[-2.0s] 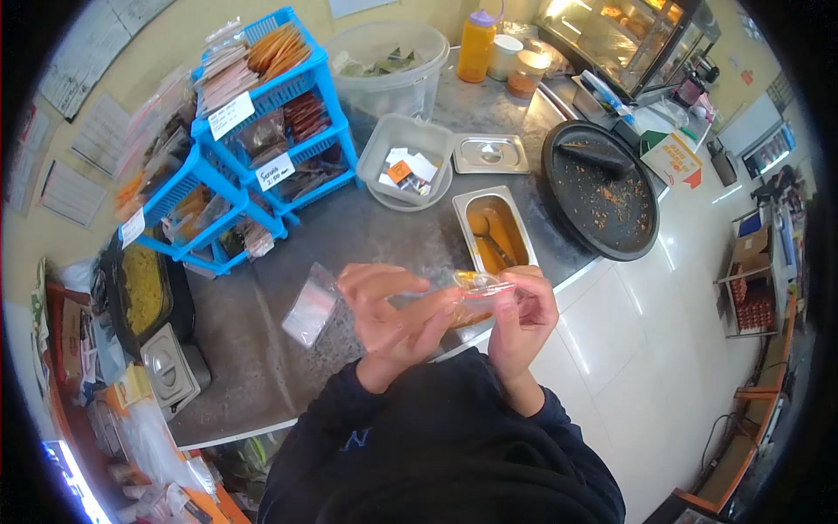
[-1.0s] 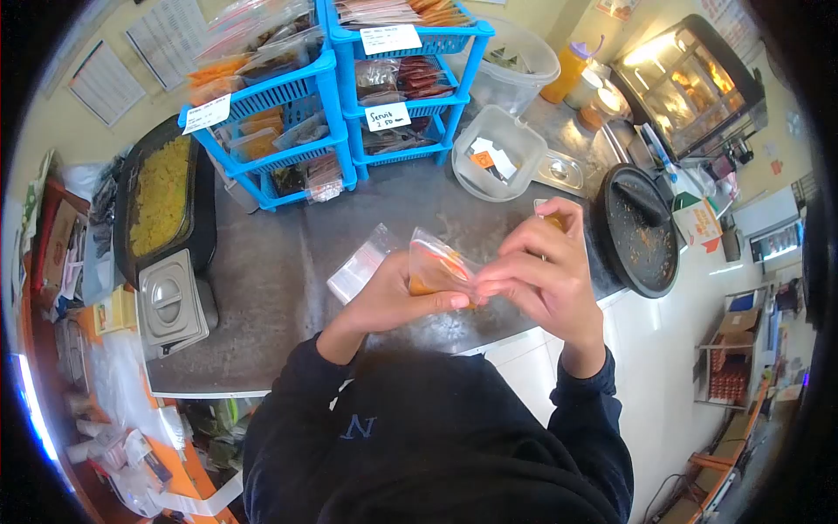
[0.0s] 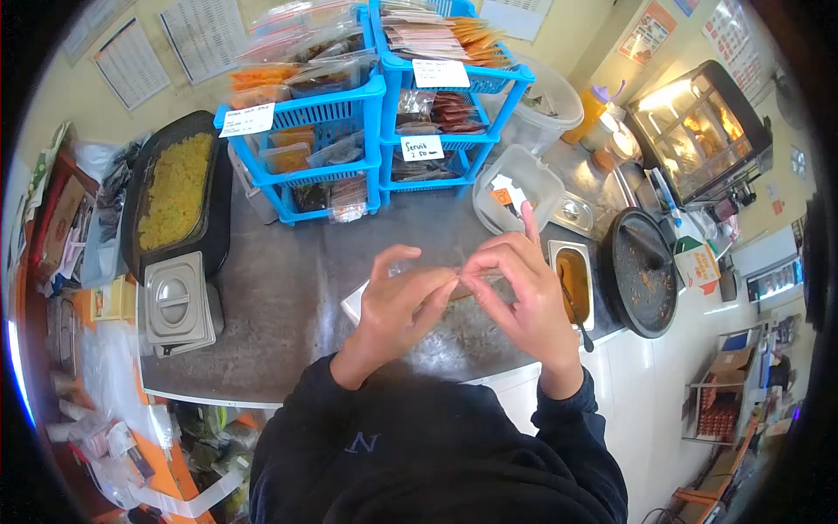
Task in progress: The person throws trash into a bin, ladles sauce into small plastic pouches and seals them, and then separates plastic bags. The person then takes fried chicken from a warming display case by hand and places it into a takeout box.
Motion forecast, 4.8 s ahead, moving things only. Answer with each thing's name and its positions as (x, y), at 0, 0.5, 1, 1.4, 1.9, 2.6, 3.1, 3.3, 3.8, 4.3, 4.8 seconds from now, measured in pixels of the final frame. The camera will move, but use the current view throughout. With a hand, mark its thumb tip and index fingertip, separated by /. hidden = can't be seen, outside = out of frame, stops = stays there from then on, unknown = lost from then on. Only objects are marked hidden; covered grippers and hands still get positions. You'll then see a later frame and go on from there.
small zip pouch of orange sauce: (461, 284) (365, 257) (367, 216) (363, 233) (363, 233) (372, 227) stops
small clear zip pouch: hidden hidden hidden hidden hidden (463, 265) (455, 267) (457, 328) (516, 329) (571, 290) (595, 308)
clear pack of empty zip pouches: (355, 304) (355, 304) (373, 288) (369, 293) (385, 291) (370, 300) stops
left hand: (450, 283)/(452, 279) (339, 241)/(341, 238) (368, 212)/(364, 207) (381, 310)/(363, 267) (402, 310)/(377, 268) (364, 211)/(361, 202) (443, 288)/(439, 290) (457, 313)/(450, 319) (507, 341)/(510, 345) (550, 302)/(552, 301) (583, 293)/(577, 299)
right hand: (467, 284)/(473, 270) (447, 274)/(443, 268) (398, 288)/(404, 282) (382, 298)/(395, 295) (409, 278)/(407, 281) (476, 270)/(476, 268) (453, 309)/(458, 296) (459, 334)/(467, 320) (520, 342)/(528, 336) (577, 319)/(588, 305) (615, 304)/(604, 303)

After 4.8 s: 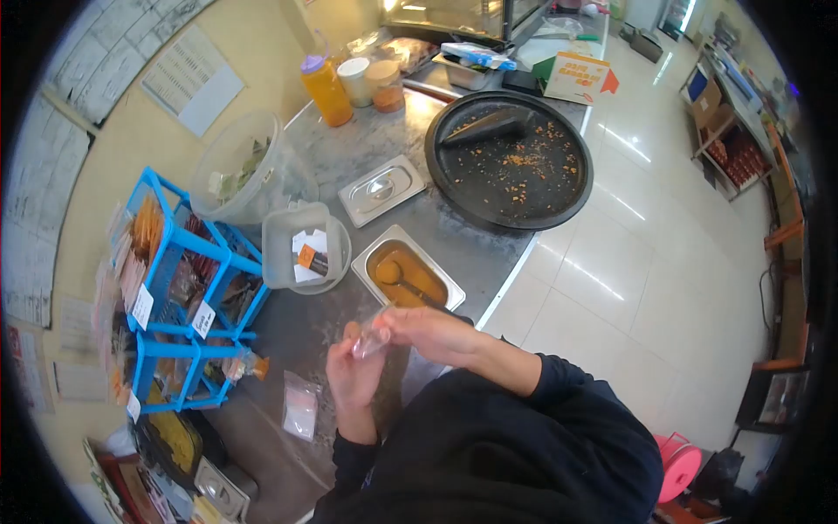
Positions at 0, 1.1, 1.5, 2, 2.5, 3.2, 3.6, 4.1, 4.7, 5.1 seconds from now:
small clear zip pouch: (371, 343) (394, 358) (380, 339) (360, 312) (375, 282) (389, 269) (380, 278) (382, 297) (337, 378) (337, 422)
black ladle: (420, 293) (420, 293) (428, 274) (436, 266) (455, 255) (446, 282) (460, 259) (427, 287) (381, 326) (381, 326)
left hand: (344, 342)/(348, 348) (406, 362)/(382, 334) (387, 351)/(362, 322) (371, 319)/(343, 295) (381, 293)/(357, 267) (395, 282)/(372, 259) (383, 290)/(362, 268) (381, 325)/(342, 292) (294, 398)/(272, 396) (301, 451)/(295, 447)
right hand: (390, 319)/(374, 330) (461, 333)/(473, 288) (457, 274)/(450, 268) (492, 257)/(479, 257) (514, 250)/(499, 247) (487, 300)/(476, 298) (510, 253)/(498, 247) (379, 321)/(402, 270) (333, 389)/(334, 374) (333, 442)/(325, 437)

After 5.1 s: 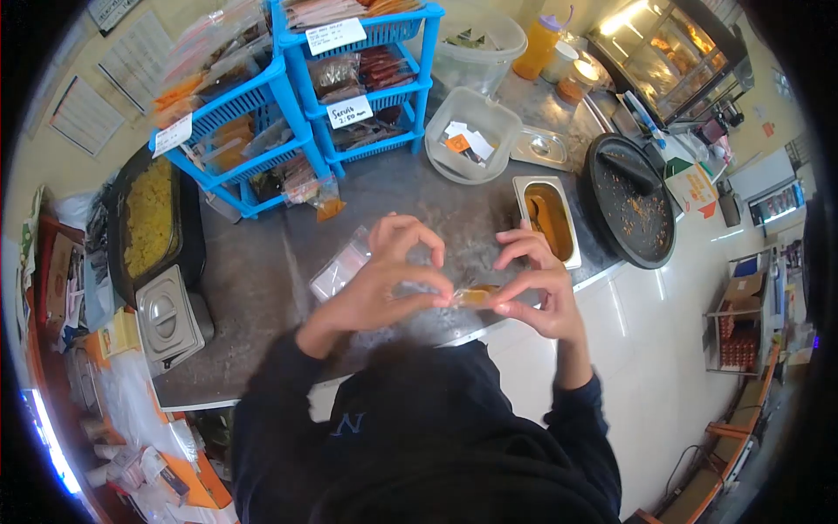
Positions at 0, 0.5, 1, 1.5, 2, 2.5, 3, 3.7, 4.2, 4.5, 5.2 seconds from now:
small clear zip pouch: (474, 297) (446, 289) (415, 261) (388, 277) (330, 197) stops
small clear zip pouch: hidden hidden hidden hidden hidden hidden (365, 223) (421, 274) (487, 307) (513, 252) (558, 283)
left hand: (443, 307)/(442, 299) (408, 309)/(413, 271) (371, 268)/(373, 261) (350, 275)/(343, 262) (310, 199)/(314, 191) (361, 289)/(326, 251) (357, 267)/(322, 240) (420, 282)/(423, 284) (478, 327)/(472, 334) (496, 288)/(504, 286) (549, 269)/(552, 271)
right hand: (498, 311)/(498, 301) (465, 321)/(475, 306) (422, 268)/(424, 243) (401, 260)/(402, 250) (378, 248)/(374, 246) (354, 265)/(358, 261) (370, 227)/(373, 224) (431, 308)/(435, 284) (511, 316)/(519, 312) (527, 291)/(536, 278) (584, 278)/(572, 263)

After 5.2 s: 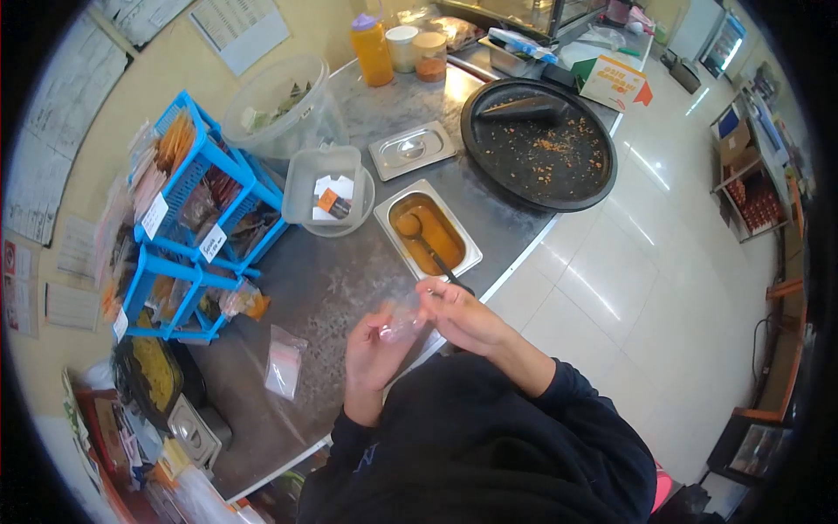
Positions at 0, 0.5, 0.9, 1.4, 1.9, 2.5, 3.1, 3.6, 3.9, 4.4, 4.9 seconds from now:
small clear zip pouch: (399, 321) (389, 285) (422, 334) (402, 310) (379, 291) (390, 234) (400, 228) (391, 230) (405, 233) (380, 260) (336, 362)
black ladle: (436, 258) (436, 258) (436, 258) (450, 230) (456, 233) (477, 228) (454, 260) (462, 230) (410, 248) stops
left hand: (383, 311)/(388, 312) (393, 319)/(396, 307) (430, 338)/(416, 311) (414, 328)/(399, 292) (392, 301)/(373, 273) (399, 246)/(381, 216) (411, 241)/(393, 212) (403, 243)/(386, 213) (421, 244)/(395, 210) (367, 277)/(346, 265) (319, 377)/(319, 370)
right hand: (429, 302)/(413, 291) (406, 281)/(413, 250) (436, 328)/(437, 269) (481, 236)/(485, 222) (507, 237)/(488, 233) (542, 237)/(523, 229) (489, 285)/(473, 284) (474, 248)/(488, 225) (414, 257)/(443, 219) (398, 259)/(400, 245) (365, 357)/(360, 353)

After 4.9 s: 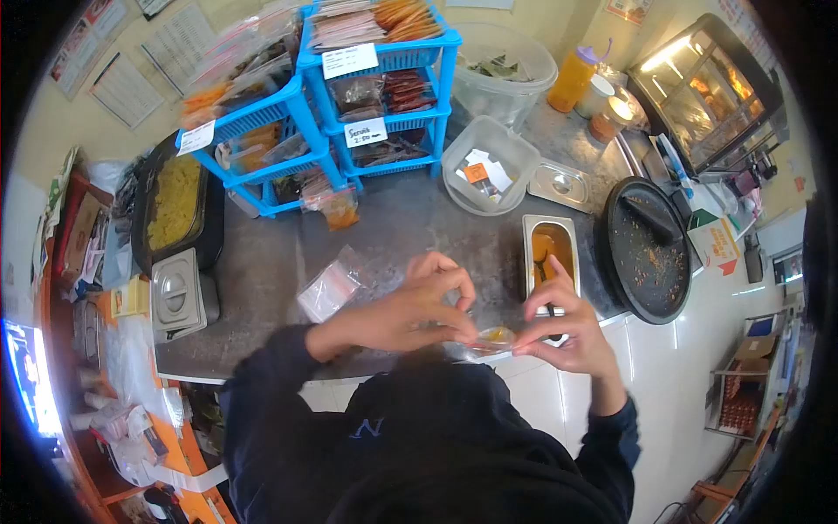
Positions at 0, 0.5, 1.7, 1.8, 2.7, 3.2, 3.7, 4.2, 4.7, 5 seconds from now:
small zip pouch of orange sauce: hidden hidden hidden hidden (319, 221) (187, 200) (209, 96) hidden hidden hidden
small clear zip pouch: (340, 210) (340, 210) (340, 210) (340, 210) (334, 226) (205, 194) (218, 91) hidden hidden hidden
small clear zip pouch: (490, 342) (405, 312) (327, 250) (315, 234) (320, 224) (188, 202) (211, 97) hidden hidden hidden
left hand: (461, 347)/(468, 341) (408, 330)/(409, 287) (312, 243)/(312, 232) (304, 232)/(305, 224) (313, 226)/(314, 221) (185, 204)/(186, 201) (203, 100)/(207, 97) (245, 73)/(249, 72) (257, 102)/(259, 94) (208, 122)/(213, 114)
right hand: (519, 352)/(521, 346) (427, 341)/(440, 324) (342, 246)/(336, 237) (341, 234)/(334, 227) (331, 219)/(326, 213) (254, 141)/(264, 126) (248, 110)/(254, 100) (252, 114)/(254, 102) (255, 118)/(262, 106) (256, 152)/(264, 133)

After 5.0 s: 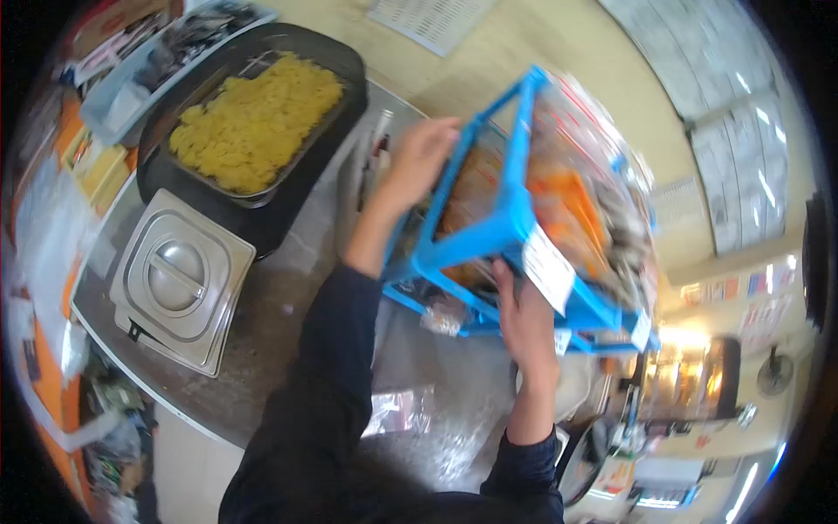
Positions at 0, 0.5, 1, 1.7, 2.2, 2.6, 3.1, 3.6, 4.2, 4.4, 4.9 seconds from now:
clear pack of empty zip pouches: (398, 411) (398, 411) (404, 417) (440, 406) stops
black ladle: (532, 481) (532, 481) (532, 481) (532, 481) (532, 481) (532, 481) (550, 457) (589, 391) hidden hidden hidden
rectangular steel sauce pan: (544, 463) (544, 463) (544, 463) (544, 463) (544, 463) (544, 463) (568, 436) (600, 376) (606, 395) (606, 395) hidden
rectangular steel lid: (574, 407) (574, 407) (574, 407) (574, 407) (571, 396) (592, 412) (577, 434) (604, 371) (614, 397) (614, 397) hidden
left hand: (453, 136)/(457, 127) (434, 421)/(424, 421) (445, 444)/(455, 405) (479, 434)/(495, 411) (518, 484)/(517, 478) (524, 484)/(524, 480) (549, 455)/(550, 451) (585, 390)/(584, 387) (558, 454)/(566, 457) outside/(510, 520) outside
right hand: (496, 280)/(510, 257) (554, 509)/(556, 509) (473, 467)/(474, 462) (589, 478)/(593, 474) (570, 395)/(572, 391) (595, 410)/(602, 402) (578, 433)/(586, 423) (605, 371)/(609, 360) (591, 456)/(584, 451) outside/(482, 523) outside

